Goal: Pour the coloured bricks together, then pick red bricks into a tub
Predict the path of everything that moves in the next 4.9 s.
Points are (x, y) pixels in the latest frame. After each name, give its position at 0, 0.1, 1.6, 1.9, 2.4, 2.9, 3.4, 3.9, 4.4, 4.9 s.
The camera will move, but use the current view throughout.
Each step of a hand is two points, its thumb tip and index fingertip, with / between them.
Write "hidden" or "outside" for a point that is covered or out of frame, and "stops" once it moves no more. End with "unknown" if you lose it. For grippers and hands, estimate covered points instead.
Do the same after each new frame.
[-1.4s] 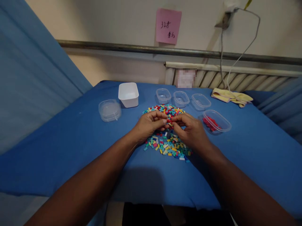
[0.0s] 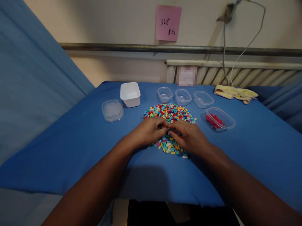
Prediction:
left hand: (167, 130)/(167, 131) (169, 126)/(169, 127) (162, 123)/(165, 124) (164, 127)/(167, 128) (156, 126)/(159, 127) (158, 126)/(159, 128) (146, 110)/(148, 109) (146, 109)/(148, 109) (148, 110)/(150, 110) (148, 111)/(150, 111)
right hand: (170, 133)/(167, 129) (170, 133)/(166, 125) (211, 112)/(206, 108) (202, 116)/(197, 112) (178, 131)/(167, 128) unknown

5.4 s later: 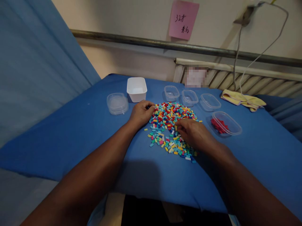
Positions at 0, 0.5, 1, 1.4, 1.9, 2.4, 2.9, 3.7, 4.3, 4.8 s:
right hand: (180, 129)/(177, 130) (184, 131)/(178, 131) (186, 133)/(178, 131) (226, 117)/(223, 113) (186, 121)/(183, 121) (187, 122)/(184, 121) (187, 122)/(183, 123) (188, 124)/(186, 126) (187, 127)/(184, 126) (184, 128)/(182, 130)

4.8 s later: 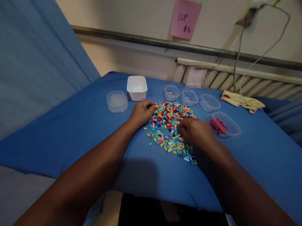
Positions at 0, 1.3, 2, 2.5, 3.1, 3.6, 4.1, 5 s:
left hand: (155, 107)/(156, 108) (155, 107)/(156, 108) (155, 107)/(156, 108) (155, 106)/(156, 107) (166, 124)/(168, 125) (163, 125)/(166, 127) (162, 126)/(164, 127) (171, 126)/(177, 124)
right hand: (183, 128)/(181, 130) (171, 129)/(167, 128) (171, 131)/(168, 133) (182, 126)/(178, 126) (197, 120)/(192, 114) (176, 128)/(170, 126) (175, 127)/(171, 127) (198, 115)/(195, 113)

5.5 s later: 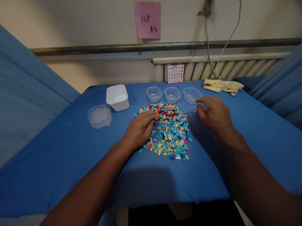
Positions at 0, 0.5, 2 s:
left hand: (154, 122)/(159, 117) (145, 118)/(142, 109) (158, 147)/(153, 129)
right hand: (196, 107)/(193, 103) (171, 128)/(168, 123) (171, 140)/(167, 125)

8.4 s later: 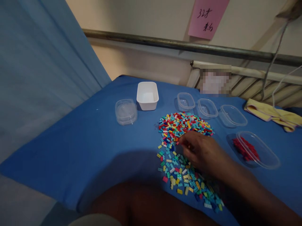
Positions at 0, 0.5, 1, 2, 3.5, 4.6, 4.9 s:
small red brick: hidden hidden hidden hidden hidden (218, 148) (253, 138)
right hand: (186, 146)/(182, 147) (251, 141)/(251, 137) (213, 155)/(205, 151) (209, 156)/(203, 156) (254, 140)/(252, 133) (221, 155)/(217, 150) (252, 143)/(245, 139)

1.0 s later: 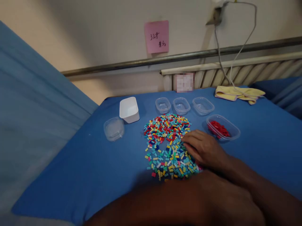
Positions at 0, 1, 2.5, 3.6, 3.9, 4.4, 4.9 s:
small red brick: hidden hidden hidden (187, 138) (208, 123) hidden hidden
left hand: (245, 212)/(235, 219) (168, 141)/(168, 142) (175, 137)/(176, 133) (190, 140)/(186, 141) (173, 134)/(175, 133) (175, 135)/(176, 135) (173, 138)/(172, 139)
right hand: (187, 145)/(181, 143) (184, 147)/(180, 148) (216, 123)/(215, 118) (189, 143)/(184, 140) (208, 127)/(204, 125) (199, 131)/(192, 126) (187, 138)/(181, 134)

